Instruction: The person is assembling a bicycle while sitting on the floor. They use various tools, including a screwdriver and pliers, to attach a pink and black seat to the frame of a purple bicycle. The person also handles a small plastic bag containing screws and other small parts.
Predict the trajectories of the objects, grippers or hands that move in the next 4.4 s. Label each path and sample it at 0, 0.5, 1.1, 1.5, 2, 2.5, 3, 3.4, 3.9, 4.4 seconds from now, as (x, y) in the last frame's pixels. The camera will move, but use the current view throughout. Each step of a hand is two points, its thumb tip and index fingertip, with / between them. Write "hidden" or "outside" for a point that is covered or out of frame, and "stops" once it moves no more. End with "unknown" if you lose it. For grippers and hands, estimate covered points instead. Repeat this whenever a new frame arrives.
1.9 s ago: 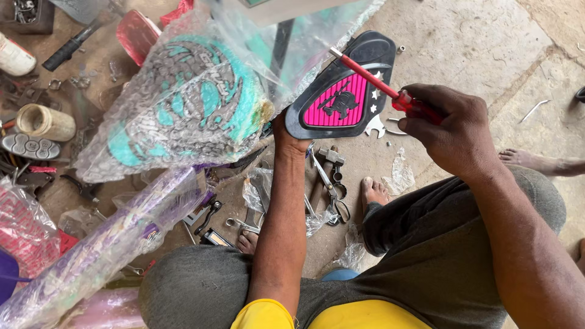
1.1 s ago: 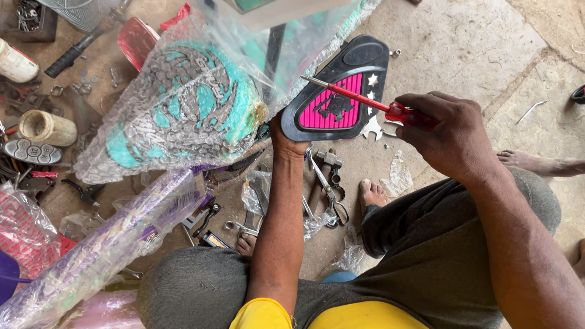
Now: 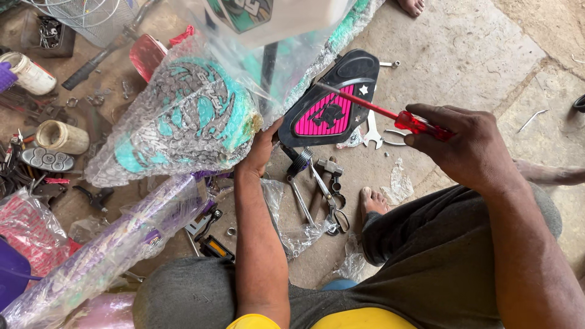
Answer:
red screwdriver: (382, 111) (355, 114) (335, 120) (345, 126) (343, 128) (338, 131) (340, 128) (342, 126) (338, 134) (339, 130)
black and pink plastic guard: (331, 105) (316, 90) (323, 88) (322, 80) stops
left hand: (277, 120)/(279, 110) (282, 122)/(278, 128) (299, 102)/(298, 118) (298, 94)/(296, 111) (296, 93)/(287, 91) (296, 103)/(291, 104) (292, 100)/(297, 114) (288, 95)/(287, 100) (286, 97)/(281, 98) (291, 97)/(287, 100)
right hand: (409, 141)/(411, 108) (375, 141)/(374, 117) (349, 144)/(348, 124) (376, 153)/(372, 133) (366, 155)/(360, 132) (358, 157)/(359, 143) (358, 152)/(364, 132) (361, 150)/(360, 134) (355, 155)/(361, 139) (360, 154)/(366, 138)

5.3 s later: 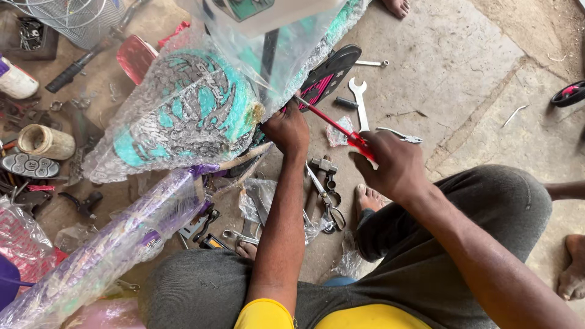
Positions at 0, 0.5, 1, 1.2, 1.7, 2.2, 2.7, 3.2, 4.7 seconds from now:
red screwdriver: (341, 129) (344, 134) (338, 136) (338, 133) (335, 133) (334, 134) (337, 132) (319, 173) (366, 233)
black and pink plastic guard: (323, 80) (323, 85) (320, 79) (323, 79) (321, 79) (320, 78) (322, 78) (321, 83) (283, 147)
purple bicycle with wrapped teal seat: (212, 148) (212, 148) (212, 148) (212, 148) (212, 148) (212, 148) (212, 148) (207, 152) (176, 182)
left hand: (289, 95)/(283, 93) (288, 99)/(283, 95) (287, 94)/(279, 90) (286, 98)/(276, 92) (286, 97)/(281, 98) (287, 99)/(287, 101) (288, 99)/(279, 94) (278, 107)/(285, 118) (299, 126)/(285, 124)
right hand: (358, 150)/(365, 135) (360, 150)/(367, 136) (359, 156)/(357, 143) (355, 154)/(361, 137) (351, 158)/(353, 142) (355, 151)/(355, 147) (352, 158)/(361, 141) (325, 188)/(322, 183) (305, 105)/(298, 95)

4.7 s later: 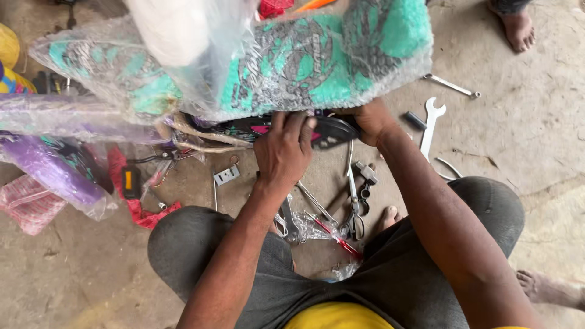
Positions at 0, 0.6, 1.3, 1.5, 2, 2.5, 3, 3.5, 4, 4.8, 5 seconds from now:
black and pink plastic guard: (297, 131) (306, 135) (302, 140) (294, 144) (305, 145) (307, 144) (298, 138) (297, 141) (296, 140) (294, 119) (294, 119)
purple bicycle with wrapped teal seat: (178, 114) (179, 111) (175, 121) (170, 120) (172, 112) (176, 117) (167, 117) (172, 122) (178, 118) (185, 125) (185, 125)
left hand: (314, 116)/(305, 110) (322, 115)/(310, 121) (322, 119)/(314, 122) (319, 114)/(310, 120) (319, 110)/(310, 117) (328, 131)/(319, 125) (316, 123)/(311, 119) (317, 119)/(311, 119) (311, 126)/(308, 127) (305, 147)/(324, 140) (306, 147)/(320, 149)
right hand: (336, 102)/(335, 90) (346, 81)/(333, 81) (342, 78)/(325, 77) (340, 78)/(324, 80) (340, 91)/(321, 88) (337, 121)/(338, 113) (337, 124)/(333, 114) (327, 125)/(328, 97) (334, 114)/(335, 96) (309, 181)/(306, 168) (312, 167)/(312, 156)

